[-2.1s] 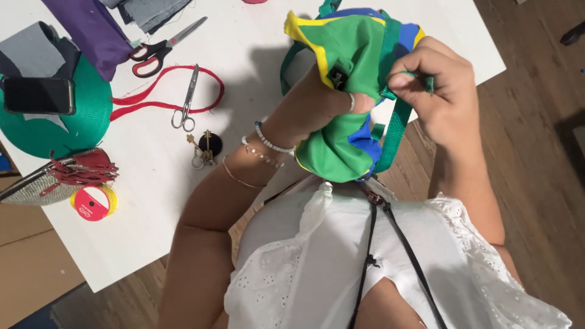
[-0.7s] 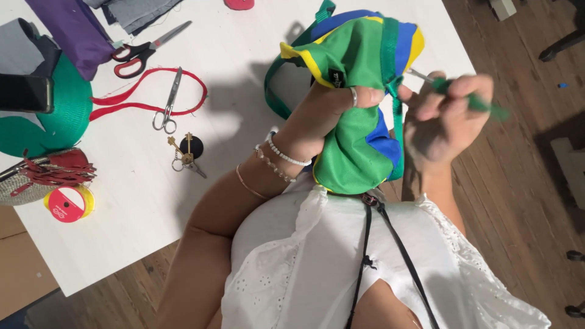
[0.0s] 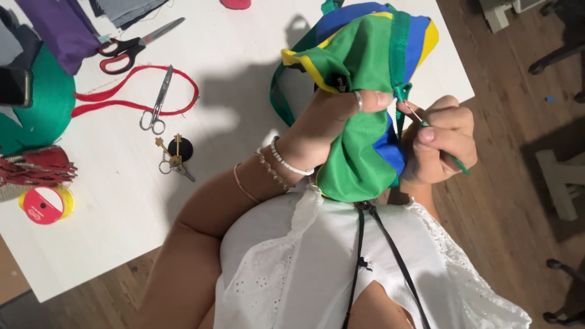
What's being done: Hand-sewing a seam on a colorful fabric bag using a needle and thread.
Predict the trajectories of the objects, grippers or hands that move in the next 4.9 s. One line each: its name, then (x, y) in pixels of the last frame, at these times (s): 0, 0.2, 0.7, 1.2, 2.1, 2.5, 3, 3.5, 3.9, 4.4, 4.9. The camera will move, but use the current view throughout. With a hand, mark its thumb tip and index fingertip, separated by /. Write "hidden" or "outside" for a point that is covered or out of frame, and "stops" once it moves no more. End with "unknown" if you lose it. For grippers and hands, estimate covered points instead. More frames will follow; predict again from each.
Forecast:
multicolored fabric bag with green straps: (366, 78) (368, 78) (373, 77) (378, 78) (385, 83) (379, 85) (376, 88) (381, 80) (392, 91) (394, 92) (402, 90)
green-handled seam ripper: (435, 137) (433, 137) (427, 137) (433, 138) (483, 116) (467, 114) (485, 97) (557, 156) (484, 172) (469, 172) (449, 168)
left hand: (394, 101)/(385, 75) (399, 104)/(390, 75) (406, 108)/(403, 92) (420, 111)/(416, 89) (419, 118)/(423, 97) (415, 117)/(404, 109) (400, 124)/(387, 125) (403, 111)/(396, 77) (415, 121)/(415, 107) (426, 124)/(445, 124) (425, 123)/(433, 113)
right hand: (420, 140)/(425, 133) (417, 138)/(423, 135) (414, 144)/(419, 140) (423, 144)/(436, 133) (468, 129)/(508, 113) (429, 114)/(453, 113) (440, 88)/(465, 96) (583, 170)/(549, 135) (475, 177)/(468, 159) (474, 188)/(467, 170) (443, 183)/(447, 166)

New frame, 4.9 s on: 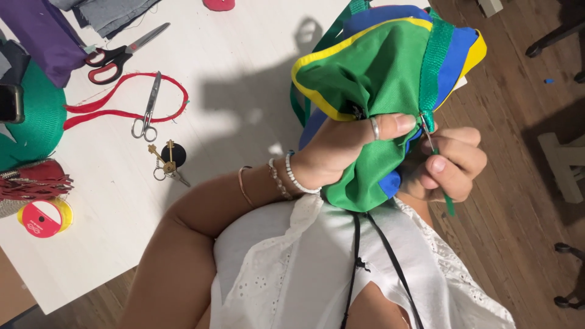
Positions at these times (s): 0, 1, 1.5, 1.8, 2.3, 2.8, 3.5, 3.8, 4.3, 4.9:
multicolored fabric bag with green straps: (384, 87) (374, 84) (382, 84) (375, 81) (373, 81) (375, 82) (377, 86) (376, 86) (377, 93) (377, 91)
green-handled seam ripper: (437, 164) (450, 168) (445, 167) (434, 164) (461, 155) (441, 161) (485, 169) (462, 164) (523, 207) (463, 166)
left hand: (409, 120)/(417, 108) (415, 123)/(408, 128) (424, 136)/(436, 131) (433, 131)/(394, 137) (420, 130)/(398, 137) (433, 129)/(426, 136) (437, 136)/(444, 128) (432, 134)/(450, 125) (432, 142)/(417, 100) (435, 138)/(443, 126)
right hand: (431, 180)/(434, 163) (455, 183)/(441, 166) (445, 173)/(440, 163) (426, 142)/(430, 150) (461, 162)/(456, 145) (436, 137)/(434, 143) (477, 189)/(492, 165) (447, 178)/(478, 157) (515, 212)/(527, 180) (460, 187)/(456, 156)

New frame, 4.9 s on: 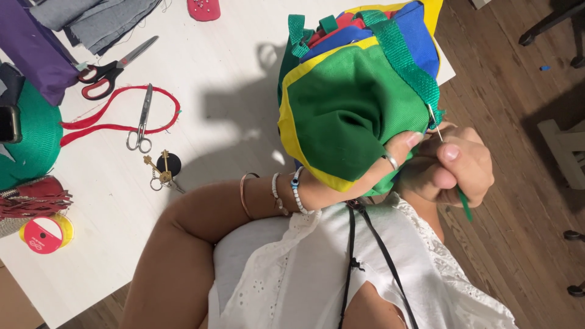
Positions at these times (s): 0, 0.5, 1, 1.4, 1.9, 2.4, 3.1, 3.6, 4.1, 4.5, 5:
multicolored fabric bag with green straps: (361, 93) (359, 93) (364, 92) (365, 93) (362, 94) (360, 96) (361, 93) (364, 92) (327, 101) (310, 91) (344, 99)
green-handled seam ripper: (450, 163) (449, 161) (448, 151) (457, 153) (439, 147) (455, 137) (426, 143) (465, 139) (431, 132) (383, 122) (433, 155)
left hand: (420, 136)/(429, 124) (406, 131)/(369, 156) (395, 157)/(404, 136) (408, 140)/(399, 153) (390, 153)/(389, 150) (400, 135)/(377, 154) (394, 150)/(385, 153) (406, 168)/(397, 145) (348, 133)/(361, 120) (330, 77)/(337, 79) (385, 90)/(378, 96)
right hand: (448, 184)/(443, 153) (430, 179)/(433, 148) (432, 168)/(441, 139) (442, 173)/(443, 144) (426, 161)/(427, 133) (458, 155)/(447, 131) (418, 124)/(415, 127) (450, 147)/(451, 123) (417, 150)/(409, 126) (365, 129)/(357, 114) (412, 159)/(412, 141)

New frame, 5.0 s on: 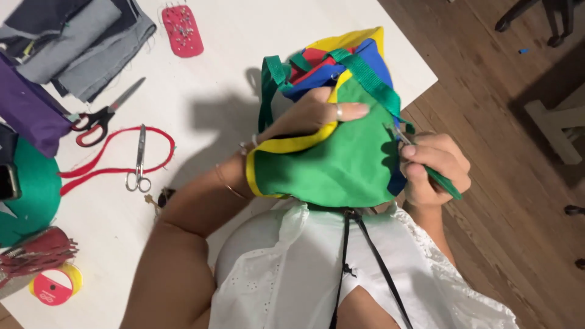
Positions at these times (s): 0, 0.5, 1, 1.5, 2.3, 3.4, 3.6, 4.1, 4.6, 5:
multicolored fabric bag with green straps: (334, 119) (348, 130) (355, 126) (360, 117) (354, 116) stops
green-handled seam ripper: (427, 163) (428, 183) (421, 180) (426, 165) (436, 151) (436, 145) (437, 148) (430, 145) stops
left hand: (372, 108)/(366, 111) (388, 149)/(350, 137) (405, 152)/(396, 124) (417, 146)/(412, 127) (418, 143)/(379, 159) (420, 143)/(395, 157) (417, 141)/(389, 157) (413, 146)/(399, 155) (415, 143)/(393, 160) (412, 145)/(401, 157)
right hand: (407, 169)/(405, 151) (420, 184)/(434, 179) (405, 184)/(418, 176) (411, 161)/(416, 166) (446, 160)/(445, 158) (447, 157)/(441, 152) (449, 160)/(441, 156) (446, 155)/(437, 153) (452, 155)/(438, 152) (450, 150)/(438, 152)

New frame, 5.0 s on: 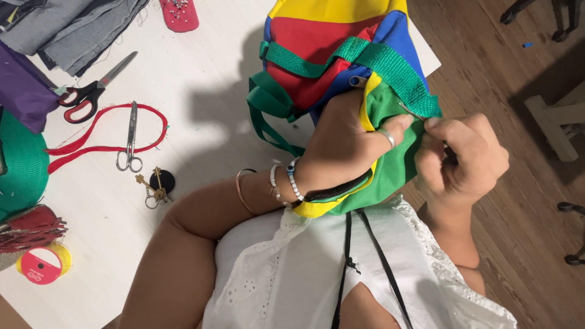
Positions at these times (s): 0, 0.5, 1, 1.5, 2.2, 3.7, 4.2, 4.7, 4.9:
left hand: (406, 118)/(395, 131) (408, 112)/(387, 127) (406, 115)/(395, 122) (405, 119)/(397, 132) (414, 126)/(387, 133) (406, 108)/(389, 134) (412, 113)/(388, 139) (410, 118)/(391, 143) (418, 117)/(388, 139)
right hand: (446, 127)/(434, 129) (443, 129)/(430, 125) (441, 135)/(430, 132) (435, 129)/(428, 128) (447, 135)/(439, 126) (444, 132)/(439, 130) (444, 123)/(436, 122) (447, 121)/(435, 119) (441, 120)/(437, 107)

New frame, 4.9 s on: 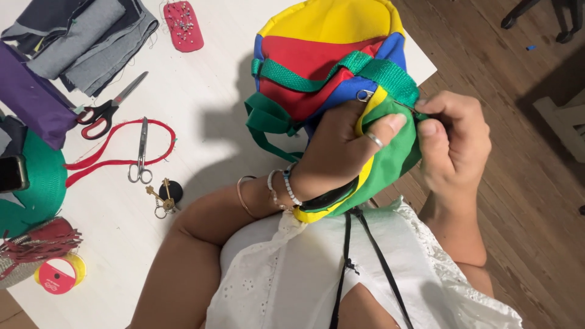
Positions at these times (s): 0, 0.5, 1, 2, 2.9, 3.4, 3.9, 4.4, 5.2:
multicolored fabric bag with green straps: (338, 93) (345, 95) (336, 95) (348, 94) (349, 98) (343, 93) (342, 94) (344, 95) (354, 98)
green-handled seam ripper: (421, 116) (420, 119) (416, 121) (419, 122) (420, 127) (418, 121) (418, 124) (419, 125) (440, 97)
left hand: (402, 117)/(376, 140) (391, 116)/(364, 141) (397, 121)/(379, 142) (401, 123)/(365, 138) (406, 128)/(395, 139) (398, 121)/(362, 140) (401, 120)/(381, 140) (401, 122)/(389, 141) (389, 121)/(364, 126)
right hand: (430, 121)/(426, 109) (436, 119)/(421, 113) (432, 121)/(419, 112) (438, 128)/(425, 125) (431, 134)/(432, 122) (429, 125)/(422, 122) (441, 140)/(424, 132) (440, 138)/(425, 132) (413, 116)/(418, 85)

